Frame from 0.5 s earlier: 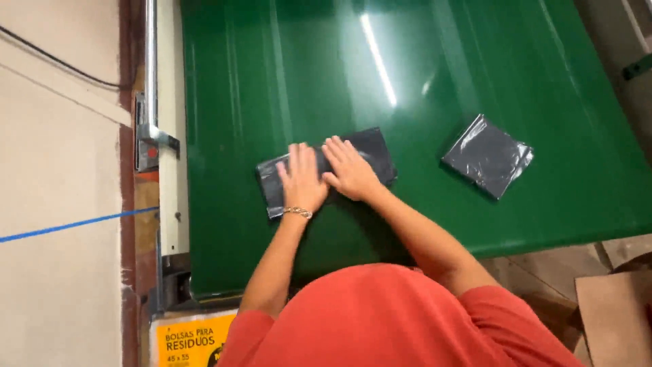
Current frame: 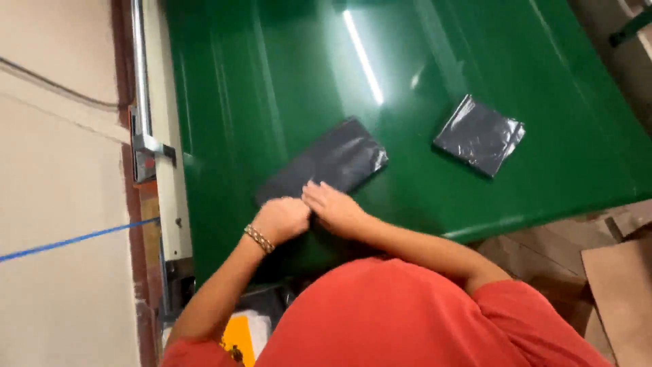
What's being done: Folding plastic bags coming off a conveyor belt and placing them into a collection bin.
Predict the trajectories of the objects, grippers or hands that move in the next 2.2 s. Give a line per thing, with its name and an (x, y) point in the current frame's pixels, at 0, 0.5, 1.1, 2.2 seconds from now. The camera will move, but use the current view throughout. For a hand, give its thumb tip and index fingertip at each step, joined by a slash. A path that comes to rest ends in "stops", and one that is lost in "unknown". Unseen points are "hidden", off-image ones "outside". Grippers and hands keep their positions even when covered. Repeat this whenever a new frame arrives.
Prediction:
folded black plastic bag: (324, 168) (346, 168) (453, 141) (540, 137)
left hand: (308, 217)/(300, 216) (322, 162)/(310, 172) (428, 129)/(414, 125) (527, 128)/(521, 113)
right hand: (318, 217)/(303, 197) (360, 174)/(356, 173) (459, 152)/(490, 134) (547, 144)/(589, 96)

